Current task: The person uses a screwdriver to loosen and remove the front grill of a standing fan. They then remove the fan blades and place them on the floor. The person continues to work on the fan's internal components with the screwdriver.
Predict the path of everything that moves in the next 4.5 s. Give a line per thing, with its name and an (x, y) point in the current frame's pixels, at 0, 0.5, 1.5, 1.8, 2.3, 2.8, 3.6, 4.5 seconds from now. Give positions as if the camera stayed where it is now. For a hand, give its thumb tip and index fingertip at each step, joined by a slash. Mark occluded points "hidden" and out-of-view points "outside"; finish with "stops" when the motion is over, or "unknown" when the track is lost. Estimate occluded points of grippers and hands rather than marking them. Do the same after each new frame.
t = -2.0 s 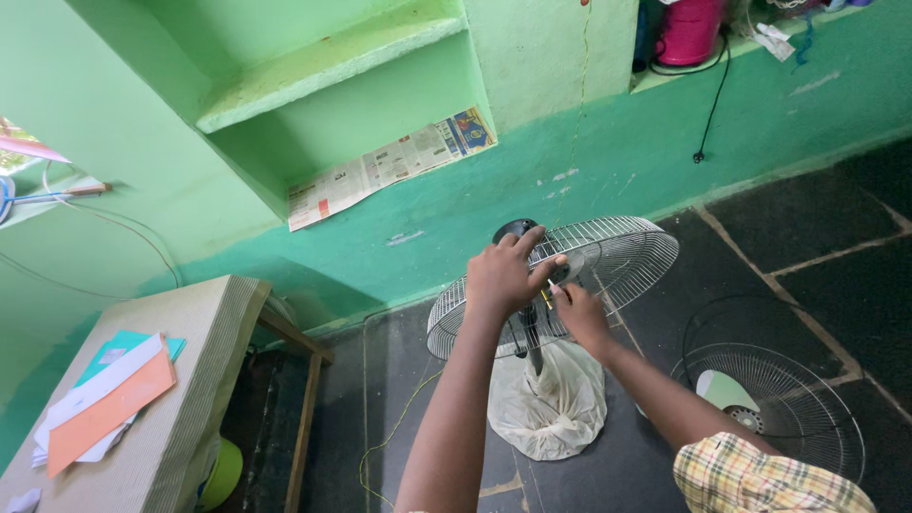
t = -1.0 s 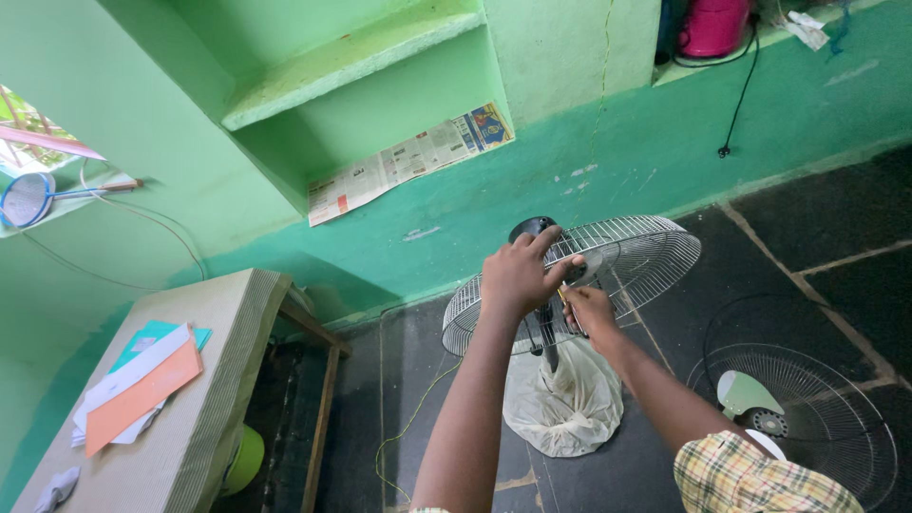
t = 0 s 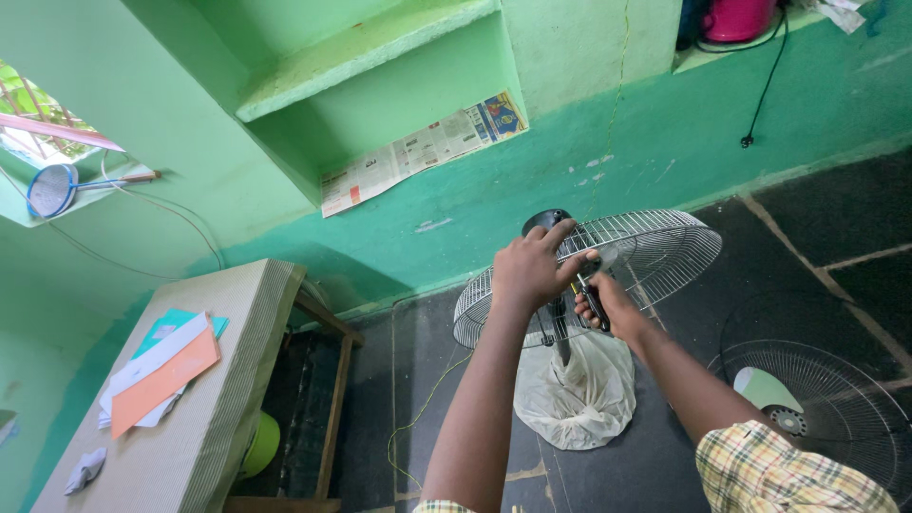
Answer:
black-handled screwdriver: (593, 301) (597, 296) (596, 297) (597, 305) (596, 301) (580, 287) stops
right hand: (591, 278)/(581, 299) (595, 271)/(591, 293) (595, 274)/(586, 299) (584, 284)/(593, 299) (583, 277)/(582, 290) (574, 263)/(575, 270) (583, 265)/(570, 266) (577, 263)/(569, 263)

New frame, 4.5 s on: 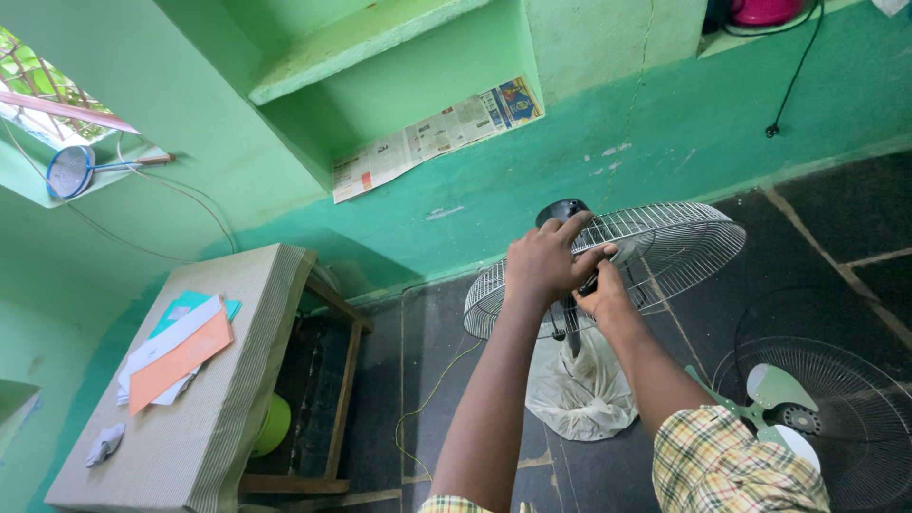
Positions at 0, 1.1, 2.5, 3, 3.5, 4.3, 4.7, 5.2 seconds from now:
black-handled screwdriver: (593, 278) (580, 266) (594, 284) (584, 273) (604, 262) (593, 266) (581, 274) (595, 267)
left hand: (615, 251)/(588, 214) (608, 223)/(582, 192) (610, 240)/(584, 206) stops
right hand: (592, 254)/(583, 254) (588, 242)/(583, 244) (598, 257)/(591, 263) (591, 252)/(586, 253) (586, 246)/(590, 250) (573, 261)/(590, 257) (597, 255)/(579, 249) (586, 247)/(588, 245)

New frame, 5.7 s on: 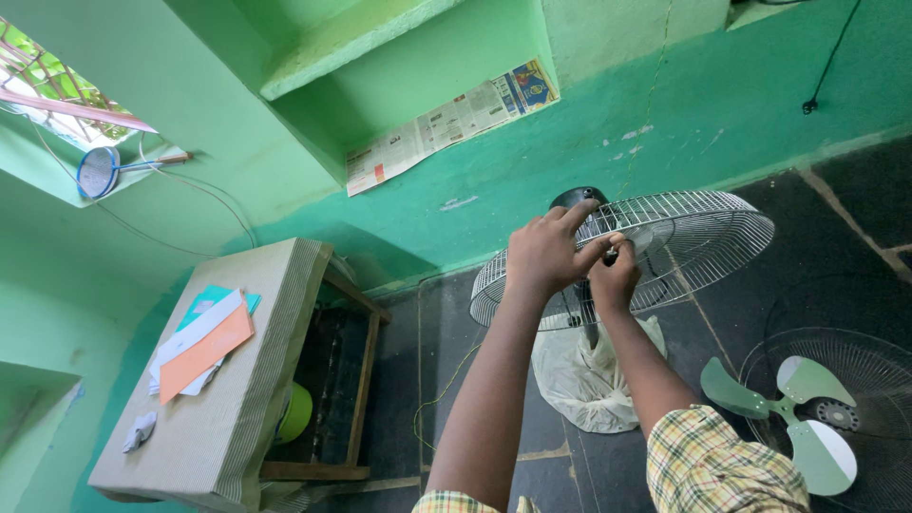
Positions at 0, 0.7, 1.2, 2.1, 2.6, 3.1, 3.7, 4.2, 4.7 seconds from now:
black-handled screwdriver: (610, 254) (609, 259) (598, 274) (614, 260) (610, 259) (604, 278) (605, 271) (606, 268) (611, 254)
right hand: (594, 245)/(606, 242) (593, 250)/(595, 261) (601, 245)/(602, 243) (603, 252)/(598, 265) (591, 248)/(603, 244) (608, 248)/(605, 255) (606, 242)/(592, 243) (605, 240)/(592, 239) (595, 248)/(607, 251)

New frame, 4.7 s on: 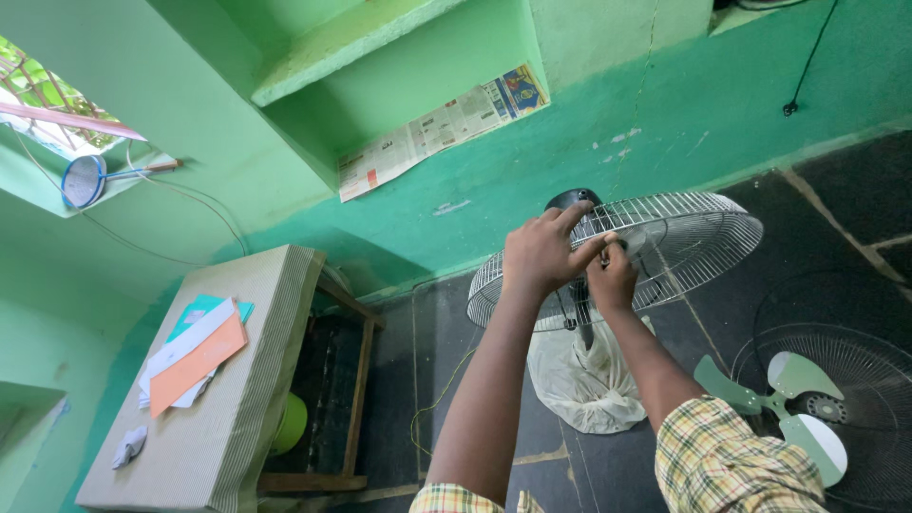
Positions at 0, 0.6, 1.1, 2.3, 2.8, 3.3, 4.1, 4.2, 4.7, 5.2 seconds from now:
black-handled screwdriver: (604, 256) (596, 256) (594, 273) (596, 277) (604, 256) (608, 256) (607, 255) (598, 271) (610, 258) (599, 278)
standing fan with rear wire grill: (614, 251) (609, 259) (598, 264) (607, 250) (612, 247) stops

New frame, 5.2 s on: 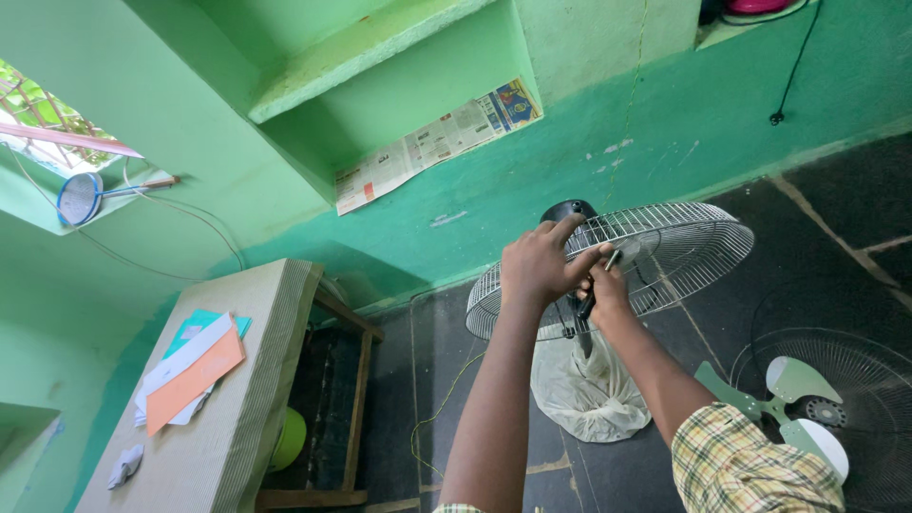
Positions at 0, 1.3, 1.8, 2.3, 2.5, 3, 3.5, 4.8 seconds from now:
black-handled screwdriver: (596, 288) (746, 375) (804, 448) (786, 493) (735, 478) (608, 355) (615, 374) (626, 386)
standing fan with rear wire grill: (610, 261) (610, 274) (613, 281) (615, 287) (612, 288) (602, 293) (596, 288) (584, 265)
right hand: (586, 256)/(589, 260) (727, 337)/(715, 338) (798, 414)/(800, 419) (778, 459)/(779, 464) (727, 448)/(731, 450) (607, 344)/(609, 325) (624, 357)/(604, 353) (624, 379)/(617, 372)

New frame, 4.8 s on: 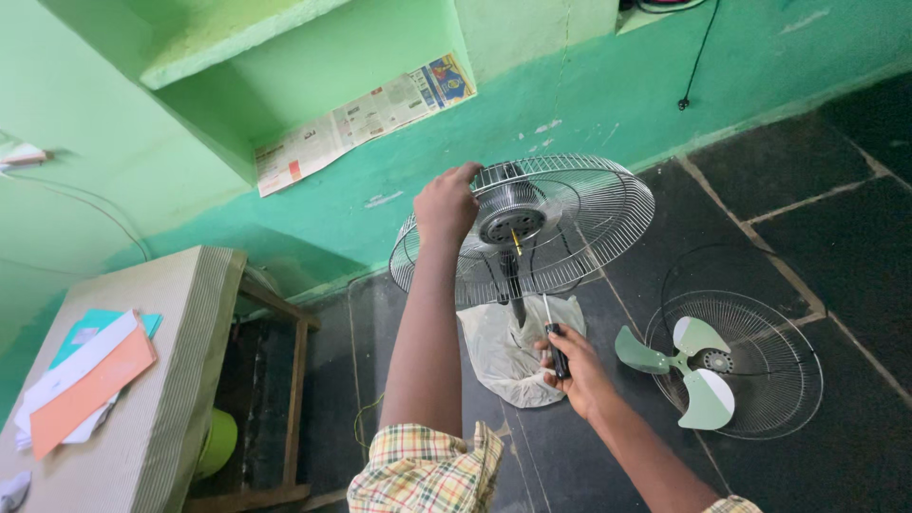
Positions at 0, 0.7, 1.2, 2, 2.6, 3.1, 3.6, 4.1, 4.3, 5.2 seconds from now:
black-handled screwdriver: (556, 343) (550, 301) (537, 208) (503, 202) (507, 199) (508, 195) (503, 198) stops
standing fan with rear wire grill: (516, 227) (517, 161) (522, 139) stops
left hand: (461, 189)/(479, 170) (475, 108)/(486, 95) (481, 87)/(490, 73) (480, 95)/(487, 84) (491, 92)/(500, 82) (488, 94)/(496, 84) (483, 95)/(492, 84) stops
right hand: (554, 337)/(548, 332) (548, 299)/(546, 290) (533, 217)/(531, 206) (498, 205)/(500, 192) (502, 203)/(507, 191) (502, 200)/(506, 188) (498, 201)/(503, 190) (496, 196)/(500, 185) (497, 201)/(502, 191) (501, 199)/(498, 209)

